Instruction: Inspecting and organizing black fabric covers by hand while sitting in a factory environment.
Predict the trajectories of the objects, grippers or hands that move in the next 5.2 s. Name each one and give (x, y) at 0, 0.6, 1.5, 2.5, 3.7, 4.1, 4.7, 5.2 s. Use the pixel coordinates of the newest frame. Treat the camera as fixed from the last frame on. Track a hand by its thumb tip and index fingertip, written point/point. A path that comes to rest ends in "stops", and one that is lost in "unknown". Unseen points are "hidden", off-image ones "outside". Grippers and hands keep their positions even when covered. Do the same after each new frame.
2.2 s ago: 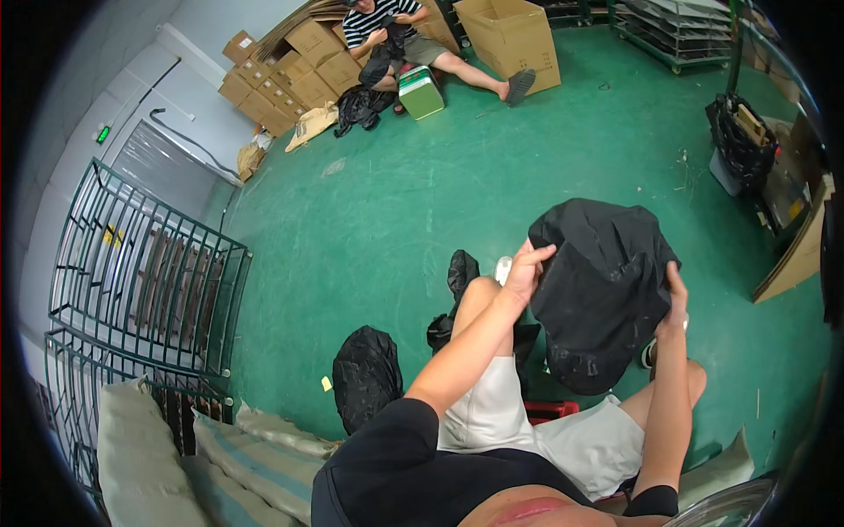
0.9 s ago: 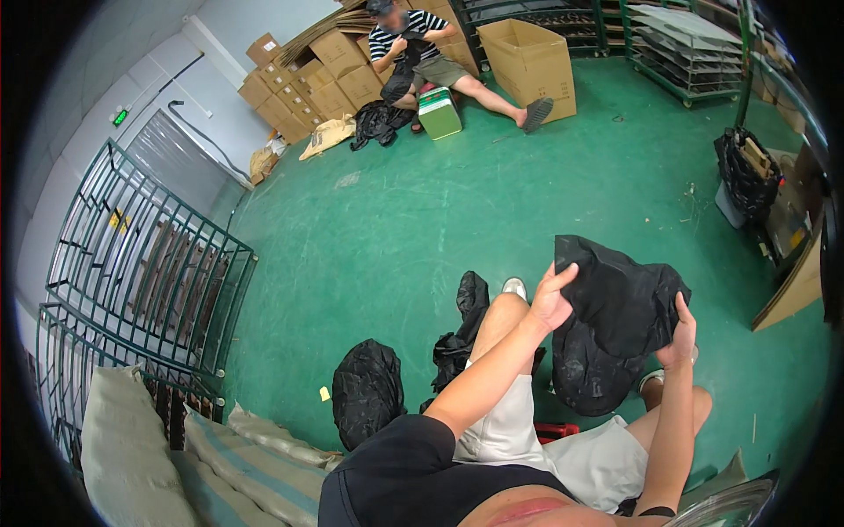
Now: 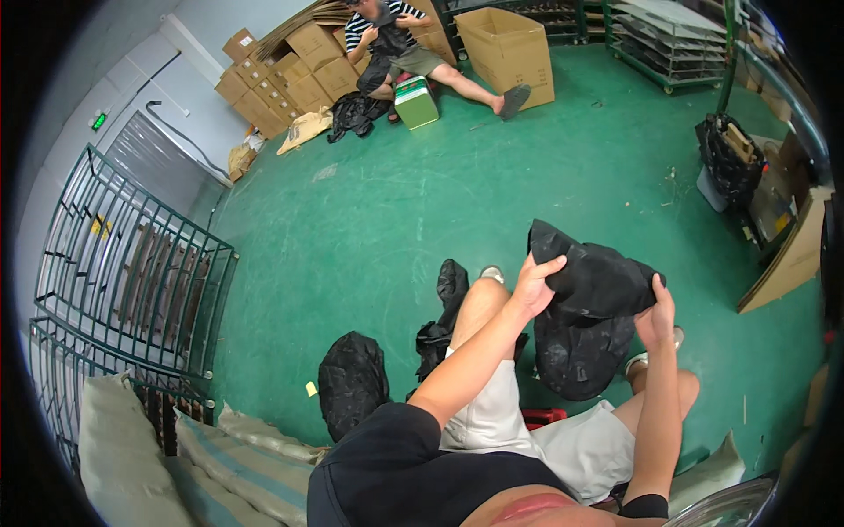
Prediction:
black fabric cover: (596, 274) (603, 287) (595, 268) (583, 310) (579, 349) stops
black fabric cover: hidden hidden hidden hidden hidden (454, 346) (454, 352) (420, 312)
left hand: (562, 257)/(563, 244) (569, 261)/(570, 249) (562, 263)/(562, 274) (539, 323)/(537, 333) (498, 319)/(506, 321) (478, 360)/(465, 353) (446, 366)/(446, 367) (372, 296)/(387, 293)
right hand: (655, 275)/(643, 270) (640, 281)/(636, 271) (625, 287)/(620, 289) (613, 344)/(611, 351) (672, 344)/(677, 340) (670, 337)/(670, 338) (665, 334)/(664, 336) (654, 322)/(654, 324)

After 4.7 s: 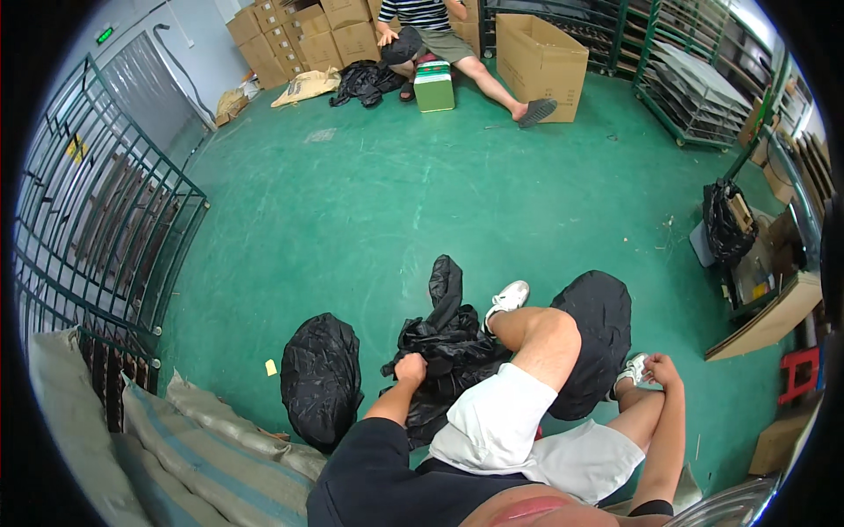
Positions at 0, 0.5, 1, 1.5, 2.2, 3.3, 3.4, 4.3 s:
black fabric cover: (433, 349) (422, 307) (595, 247) (618, 309) (618, 320) (641, 302) (638, 297) (602, 310)
left hand: (423, 362)/(422, 364) (372, 281)/(387, 280) (624, 311)/(614, 305) (605, 282)/(596, 283) (617, 282)/(623, 282) (608, 266)/(609, 267) (604, 264)/(607, 265) (615, 269)/(623, 275)
right hand: (646, 363)/(645, 364) (641, 351)/(640, 352) (658, 308)/(627, 306) (643, 298)/(635, 293) (660, 311)/(642, 299) (683, 319)/(673, 296) (680, 319)/(670, 296) (611, 310)/(616, 292)

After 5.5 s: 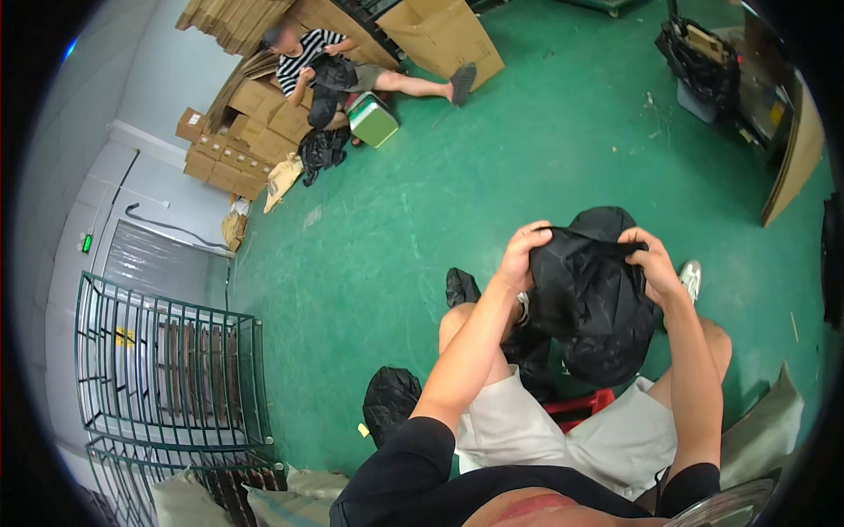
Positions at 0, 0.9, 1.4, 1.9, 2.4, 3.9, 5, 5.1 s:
black fabric cover: (587, 283) (608, 276) (607, 283) (586, 256) (592, 246) (626, 240) (611, 215) (611, 207)
left hand: (549, 228)/(550, 235) (554, 225)/(574, 232) (564, 233)/(601, 242) (511, 206)/(549, 199) (514, 210)/(552, 202) (564, 228)/(570, 217) (549, 183)/(555, 177) (551, 176)/(556, 171)
right hand: (631, 262)/(622, 245) (640, 230)/(620, 223) (640, 232)/(622, 229) (688, 248)/(623, 220) (699, 221)/(632, 205) (695, 213)/(665, 208) (665, 192)/(661, 184) (665, 183)/(660, 176)

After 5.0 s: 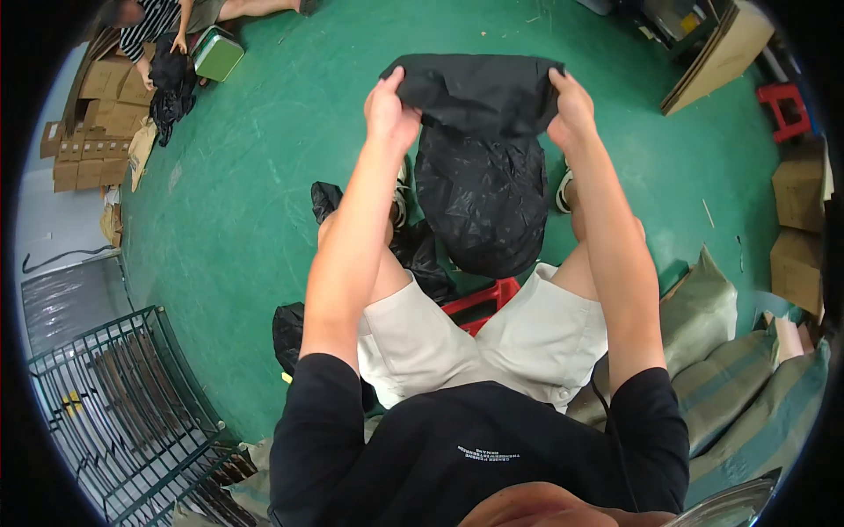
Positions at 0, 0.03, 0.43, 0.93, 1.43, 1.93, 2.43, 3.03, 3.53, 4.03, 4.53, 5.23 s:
black fabric cover: (477, 92) (477, 84) (472, 21) (493, 152) (490, 167) (486, 167) (482, 171) (486, 169) (480, 160) stops
black fabric cover: hidden hidden hidden hidden hidden hidden hidden hidden hidden (367, 270) (370, 263) (347, 271)
left hand: (399, 69)/(406, 62) (401, 62)/(408, 56) (400, 6)/(399, 5) (441, 176)/(433, 186) (468, 203)/(463, 207) (465, 223)/(455, 226) (476, 223)/(471, 237) (473, 234)/(465, 236) (374, 262)/(379, 259) (405, 273)/(391, 267) (406, 271)/(398, 262) (367, 277)/(365, 279)
right hand: (548, 69)/(543, 62) (549, 60)/(542, 53) (537, 3)/outside (543, 190)/(539, 201) (538, 206)/(531, 218) (539, 182)/(549, 185) (508, 233)/(513, 216) (513, 239)/(509, 236) (523, 246)/(516, 230) (518, 261)/(517, 235) (514, 263)/(513, 235) (506, 260)/(514, 238)

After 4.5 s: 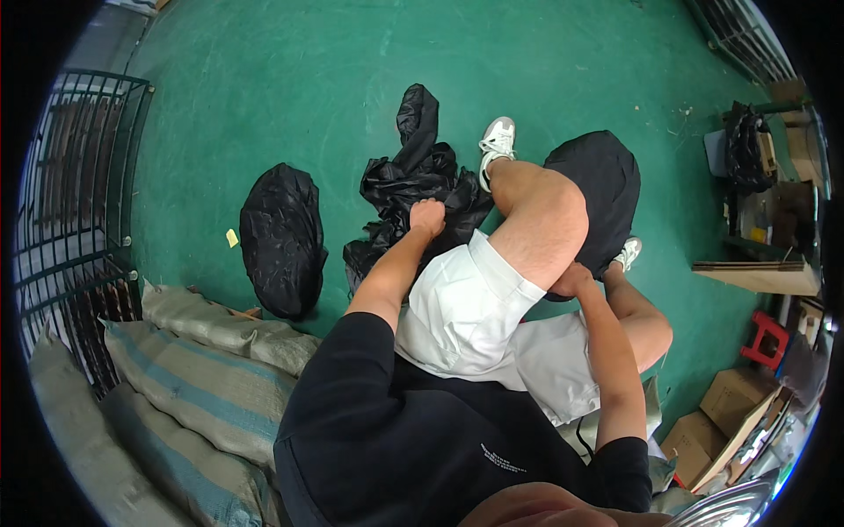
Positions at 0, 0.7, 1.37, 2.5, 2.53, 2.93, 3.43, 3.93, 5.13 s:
black fabric cover: (411, 191) (395, 183) (431, 114) (657, 203) (654, 203) (652, 194) (655, 207) (678, 220) (677, 186)
left hand: (440, 223)/(437, 209) (411, 203)/(404, 202) (419, 50)/(416, 54) (671, 153)/(673, 157) (670, 150)/(673, 157) (653, 142)/(653, 141) (646, 120)/(657, 142) (660, 138)/(675, 164) (653, 102)/(663, 112)
right hand: (542, 286)/(552, 264) (534, 278)/(547, 266) (554, 233)/(559, 217) (696, 206)/(686, 191) (693, 204)/(685, 190) (686, 210)/(690, 200) (696, 224)/(684, 220) (719, 239)/(709, 222) (715, 228)/(717, 207)

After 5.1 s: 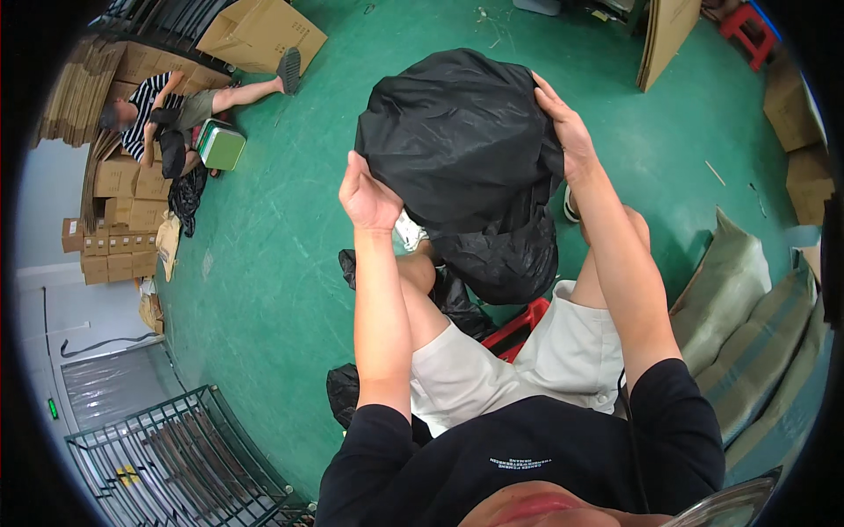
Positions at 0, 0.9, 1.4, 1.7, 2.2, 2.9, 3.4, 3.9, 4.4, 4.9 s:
black fabric cover: (459, 138) (457, 160) (457, 131) (459, 147) (464, 140) (478, 132) (439, 144) (426, 118) (459, 187) (482, 198)
left hand: (352, 151)/(379, 126) (385, 148)/(404, 143) (402, 155)/(365, 130) (423, 165)/(396, 119) (413, 156)/(387, 118) (431, 149)/(403, 106) (379, 157)/(357, 115) (354, 117)/(346, 95) (395, 181)/(382, 166) (443, 234)/(427, 231)
right hand: (539, 92)/(521, 74) (522, 105)/(513, 85) (530, 97)/(526, 79) (524, 105)/(518, 88) (534, 103)/(528, 80) (556, 117)/(543, 82) (519, 110)/(519, 87) (487, 78)/(481, 60) (494, 140)/(487, 138) (534, 190)/(532, 185)

